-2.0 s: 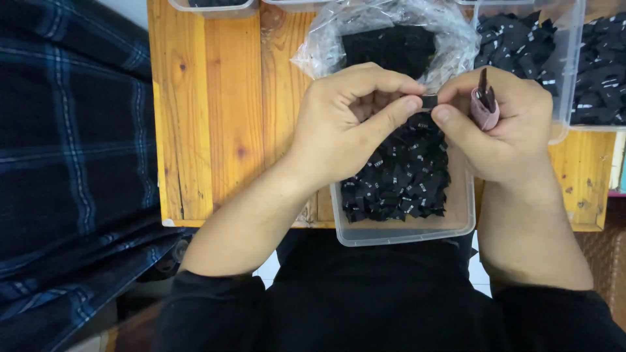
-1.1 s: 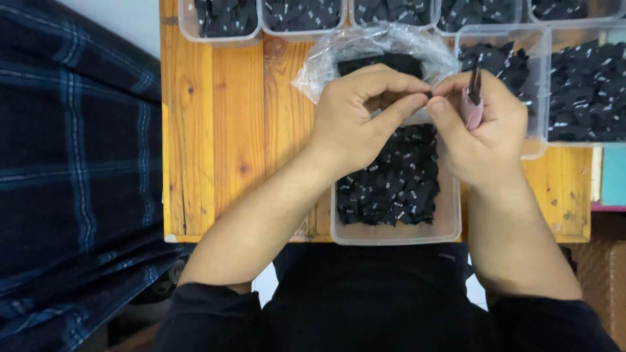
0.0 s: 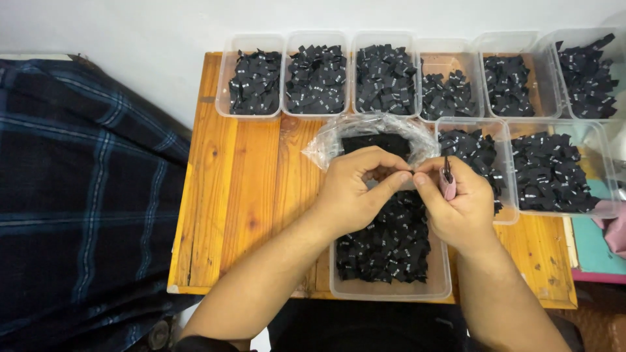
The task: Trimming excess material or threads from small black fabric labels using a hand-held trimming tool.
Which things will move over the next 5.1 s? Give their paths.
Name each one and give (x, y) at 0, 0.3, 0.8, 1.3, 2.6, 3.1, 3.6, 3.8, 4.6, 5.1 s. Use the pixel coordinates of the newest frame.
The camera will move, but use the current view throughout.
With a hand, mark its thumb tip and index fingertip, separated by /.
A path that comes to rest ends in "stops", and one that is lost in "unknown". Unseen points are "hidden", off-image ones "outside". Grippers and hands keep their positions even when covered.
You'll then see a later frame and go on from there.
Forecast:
pink-handled thread snips: (447, 180) (438, 176) (413, 179) (410, 180) (421, 171) (408, 179) stops
small black fabric label: (412, 172) (406, 163) (399, 169) (398, 172) (387, 166) (390, 169) (397, 176) stops
left hand: (406, 171)/(408, 164) (400, 165)/(402, 154) (394, 168)/(398, 167) (392, 173)/(397, 171) (386, 169)/(388, 159) (390, 172)/(385, 160) (396, 179)/(394, 167) stops
right hand: (418, 173)/(418, 170) (433, 182)/(418, 166) (419, 185)/(406, 187) (416, 187)/(406, 192) (427, 174)/(411, 186) (412, 186)/(402, 189) (410, 189)/(403, 190) (410, 188)/(402, 192) (415, 186)/(403, 191) (415, 186)/(403, 192)

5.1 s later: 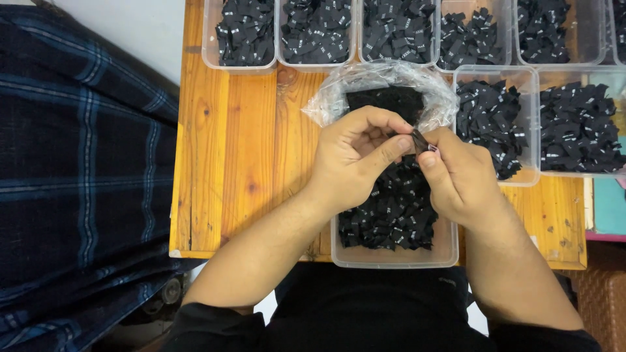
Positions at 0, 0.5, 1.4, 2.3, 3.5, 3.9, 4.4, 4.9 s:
pink-handled thread snips: (423, 143) (423, 143) (424, 142) (422, 140) (547, 113) (526, 123) (436, 175) (375, 198)
left hand: (409, 138)/(408, 127) (408, 137)/(410, 128) (408, 136)/(409, 126) (406, 136)/(408, 128) (358, 120)/(377, 148) (323, 112)/(366, 138) (319, 97)/(347, 120) (321, 98)/(346, 119)
right hand: (430, 146)/(415, 153) (429, 146)/(416, 154) (430, 143)/(417, 156) (428, 143)/(418, 153) (518, 118)/(518, 123) (508, 128)/(503, 130) (415, 179)/(409, 170) (391, 192)/(394, 202)

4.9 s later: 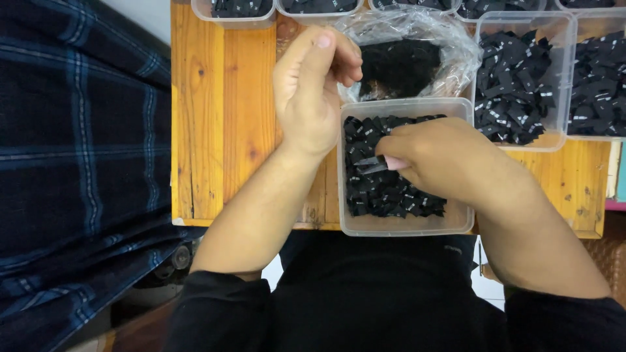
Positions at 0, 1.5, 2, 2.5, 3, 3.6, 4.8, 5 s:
pink-handled thread snips: (383, 163) (457, 127) (467, 125) (469, 115) (481, 71) (426, 88) stops
small black fabric label: hidden (418, 127) (419, 120) (422, 112) (401, 69) stops
left hand: (327, 40)/(355, 67) (415, 121)/(421, 121) (412, 112)/(417, 109) (416, 112)/(427, 104) (398, 78)/(402, 62) (400, 73)/(400, 75) (402, 77)/(403, 80) (403, 77)/(402, 80)
right hand: (401, 156)/(405, 166) (413, 138)/(421, 136) (417, 131)/(425, 130) (427, 117)/(430, 119) (482, 79)/(436, 74) (432, 100)/(424, 104) (431, 103)/(424, 108) (432, 101)/(424, 111)

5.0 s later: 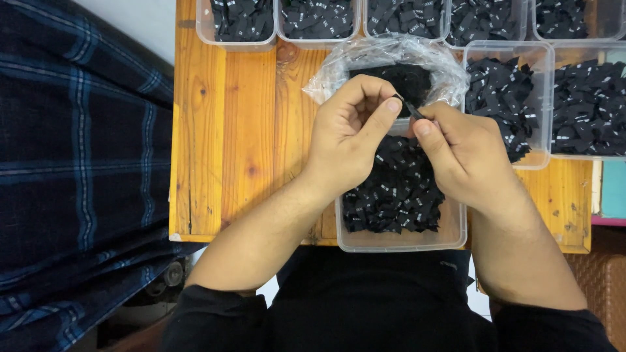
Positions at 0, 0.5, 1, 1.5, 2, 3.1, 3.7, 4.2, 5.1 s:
left hand: (396, 103)/(396, 105) (397, 103)/(396, 106) (400, 106)/(399, 110) (400, 106)/(399, 109) (400, 107)/(399, 110) (405, 112)/(406, 113) (405, 113)/(406, 116) (404, 113)/(404, 115) (404, 110)/(406, 105)
right hand: (424, 123)/(416, 132) (424, 124)/(419, 132) (426, 124)/(420, 135) (424, 124)/(420, 135) (426, 124)/(421, 135) (426, 127)/(421, 133) (425, 128)/(423, 135) (423, 127)/(430, 143) (431, 114)/(430, 138)

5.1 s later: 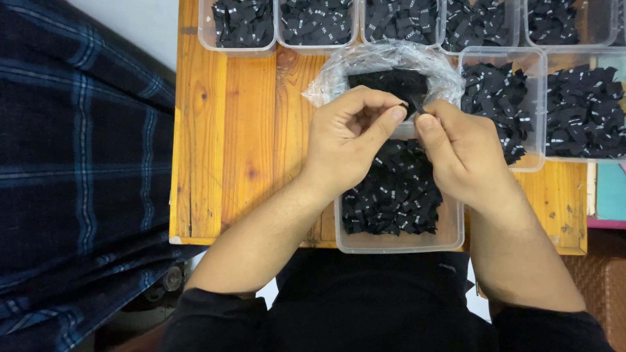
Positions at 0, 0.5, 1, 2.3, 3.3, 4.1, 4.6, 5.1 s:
pink-handled thread snips: (419, 108) (429, 110) (427, 107) (450, 109) (452, 115) (424, 112) (413, 117) (413, 120)
small black fabric label: (405, 105) (383, 93) (374, 98) (402, 108) (393, 106) (395, 101) (403, 109) (404, 111)
left hand: (401, 113)/(403, 108) (381, 98)/(383, 91) (386, 100)/(389, 93) (400, 116)/(397, 97) (393, 110)/(394, 101) (393, 107)/(388, 99) (399, 114)/(388, 91) (401, 117)/(391, 94)
right hand: (427, 117)/(427, 141) (423, 115)/(429, 96) (421, 116)/(418, 76) (423, 113)/(423, 106) (422, 117)/(440, 119) (426, 126)/(419, 128) (417, 131)/(413, 131) (418, 133)/(414, 133)

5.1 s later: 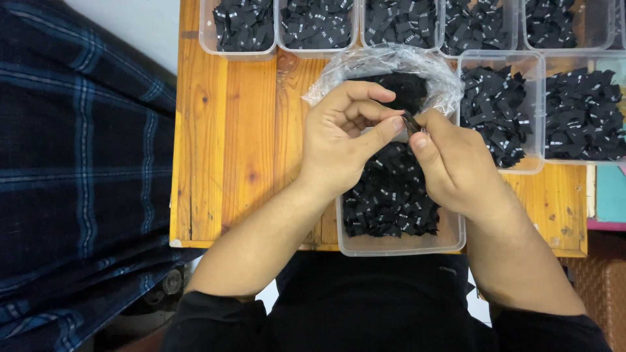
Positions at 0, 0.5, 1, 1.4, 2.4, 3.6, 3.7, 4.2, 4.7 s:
pink-handled thread snips: (413, 123) (413, 122) (412, 122) (412, 121) (410, 121) (408, 118) (408, 118) (408, 117) (420, 113)
small black fabric label: (404, 115) (404, 116) (403, 114) (404, 114) (402, 114) (401, 113) (401, 114) (402, 113) (391, 100)
left hand: (402, 121)/(391, 98) (402, 121)/(391, 100) (400, 120)/(391, 99) (401, 121)/(390, 101) (399, 120)/(387, 98) (400, 119)/(390, 99) (400, 120)/(390, 100) (401, 117)/(388, 100) (390, 109)/(375, 92)
right hand: (418, 137)/(414, 137) (418, 137)/(416, 138) (418, 136)/(415, 137) (416, 136)/(415, 135) (414, 134)/(420, 140) (414, 132)/(418, 137) (414, 131)/(420, 141) (416, 129)/(425, 146) (416, 119)/(428, 99)

